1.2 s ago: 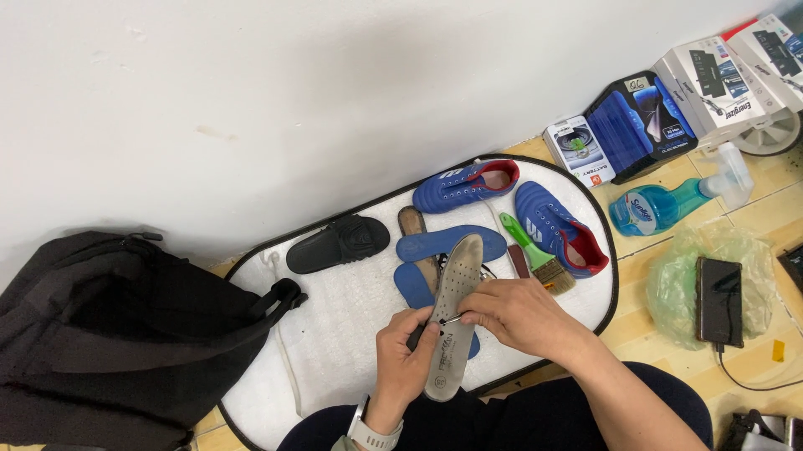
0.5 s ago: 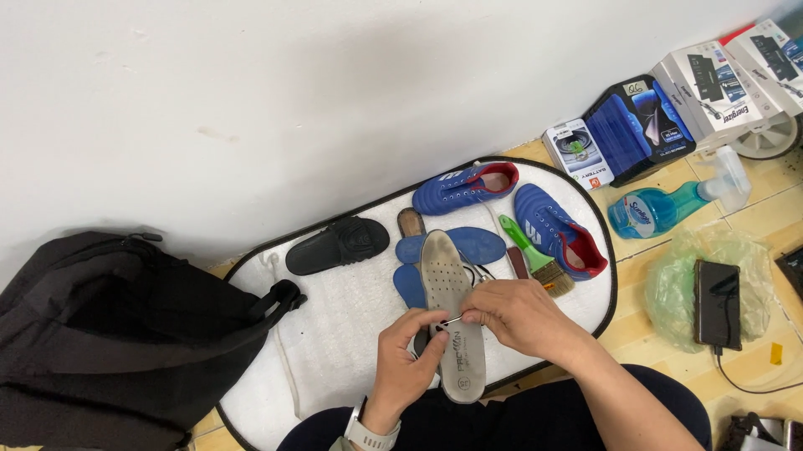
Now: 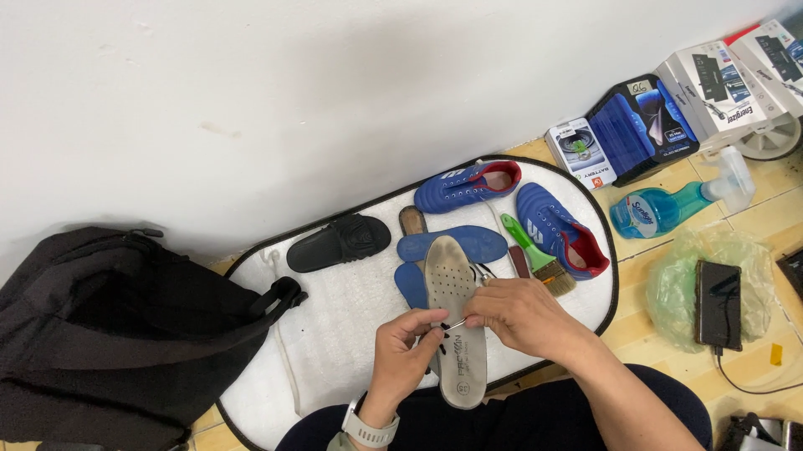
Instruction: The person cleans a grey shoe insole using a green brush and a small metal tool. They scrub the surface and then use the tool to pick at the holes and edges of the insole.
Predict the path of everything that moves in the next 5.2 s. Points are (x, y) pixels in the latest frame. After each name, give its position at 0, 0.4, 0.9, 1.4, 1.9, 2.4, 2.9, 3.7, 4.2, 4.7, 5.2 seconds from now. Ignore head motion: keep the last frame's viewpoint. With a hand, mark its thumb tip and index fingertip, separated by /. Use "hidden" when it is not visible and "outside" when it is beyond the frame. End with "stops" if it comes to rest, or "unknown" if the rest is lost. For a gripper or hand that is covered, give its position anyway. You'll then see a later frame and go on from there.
grey perforated shoe insole: (455, 321) (452, 311) (456, 312) (455, 313) (452, 310) (408, 282) stops
small thin metal tool: (458, 324) (460, 324) (459, 328) (462, 327) (480, 315) (434, 313) (429, 313) (426, 311) stops
left hand: (442, 330)/(448, 314) (439, 329)/(451, 313) (440, 330)/(455, 316) (439, 330)/(454, 316) (437, 331)/(451, 313) (417, 313)/(408, 292) (413, 312)/(405, 293) (417, 313)/(409, 292) (415, 312)/(404, 293) stops
right hand: (463, 318)/(474, 322) (472, 320)/(474, 317) (467, 318)/(476, 323) (470, 321)/(476, 322) (489, 313)/(492, 310) (444, 320)/(444, 321) (437, 325)/(439, 316) stops

